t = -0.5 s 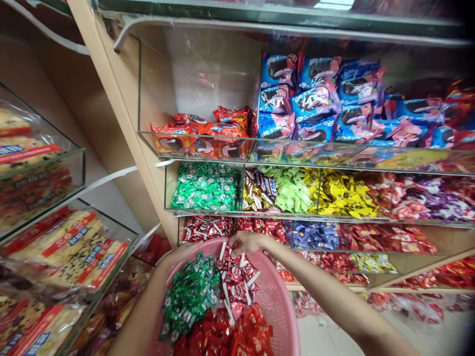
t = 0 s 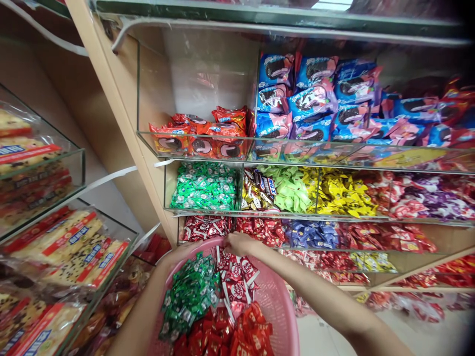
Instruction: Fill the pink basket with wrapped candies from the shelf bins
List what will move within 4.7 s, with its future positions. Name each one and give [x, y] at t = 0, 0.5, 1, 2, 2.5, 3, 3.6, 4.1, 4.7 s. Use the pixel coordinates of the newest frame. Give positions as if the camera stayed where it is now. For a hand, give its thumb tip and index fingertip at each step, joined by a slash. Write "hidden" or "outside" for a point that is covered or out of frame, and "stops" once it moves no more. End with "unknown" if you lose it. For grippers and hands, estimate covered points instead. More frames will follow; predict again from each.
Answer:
dark red and white candy packet: hidden hidden hidden [201, 228] [210, 234] [218, 265] [224, 259] hidden hidden
right hand: [226, 251]/[226, 250] [217, 262]/[221, 256] [201, 229]/[203, 227] [202, 232]/[202, 219] [210, 234]/[213, 224] [226, 271]/[219, 257] [220, 270]/[222, 264] [215, 232]/[205, 227] [212, 232]/[206, 229]

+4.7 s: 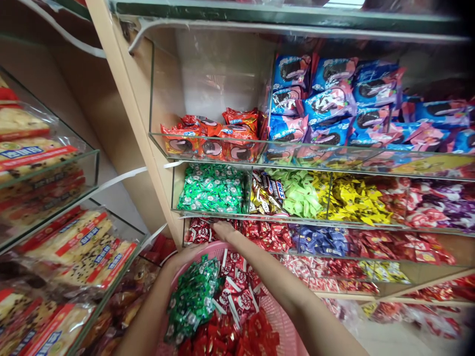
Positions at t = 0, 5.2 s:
right hand: [217, 234]/[212, 230] [258, 282]/[254, 281]

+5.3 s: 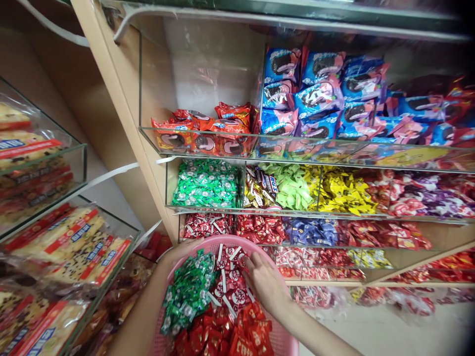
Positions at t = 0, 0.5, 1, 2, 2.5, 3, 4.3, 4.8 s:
right hand: [249, 271]/[243, 266] [213, 232]/[212, 219] unknown

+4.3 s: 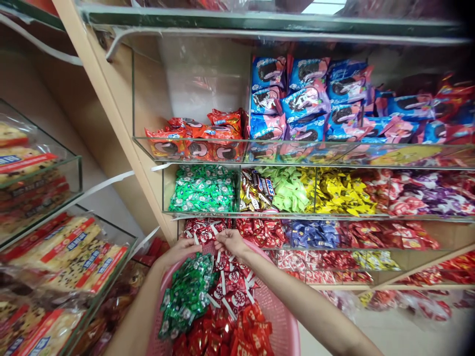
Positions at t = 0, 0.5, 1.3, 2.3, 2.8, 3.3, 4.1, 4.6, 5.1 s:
dark red and white candy packet: hidden hidden hidden hidden hidden hidden [207, 245] [200, 261] [201, 268]
left hand: [203, 247]/[202, 253] [204, 248]/[203, 253] [199, 236]/[206, 246] [197, 239]/[203, 250] [194, 243]/[199, 252] [194, 242]/[200, 253] [194, 240]/[200, 252] [199, 252]/[199, 256] [199, 251]/[200, 256]

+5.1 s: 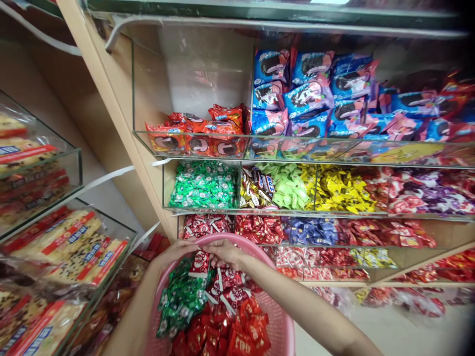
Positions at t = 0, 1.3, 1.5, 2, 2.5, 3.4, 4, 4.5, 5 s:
left hand: [199, 246]/[200, 252] [195, 237]/[199, 249] stops
right hand: [202, 247]/[206, 253] [236, 262]/[241, 264] [238, 265]/[242, 267] [241, 260]/[243, 271] [215, 271]/[215, 253] [213, 267]/[207, 252] [211, 247]/[211, 239] unknown

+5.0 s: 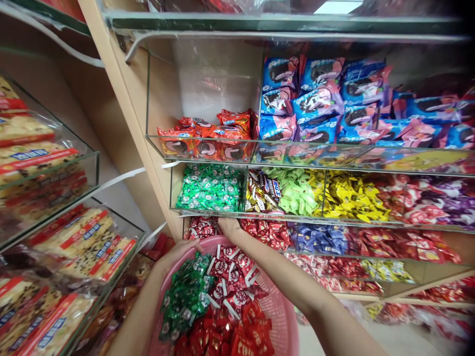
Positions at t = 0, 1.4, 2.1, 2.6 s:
left hand: [200, 238]/[204, 252] [204, 250]/[202, 255] stops

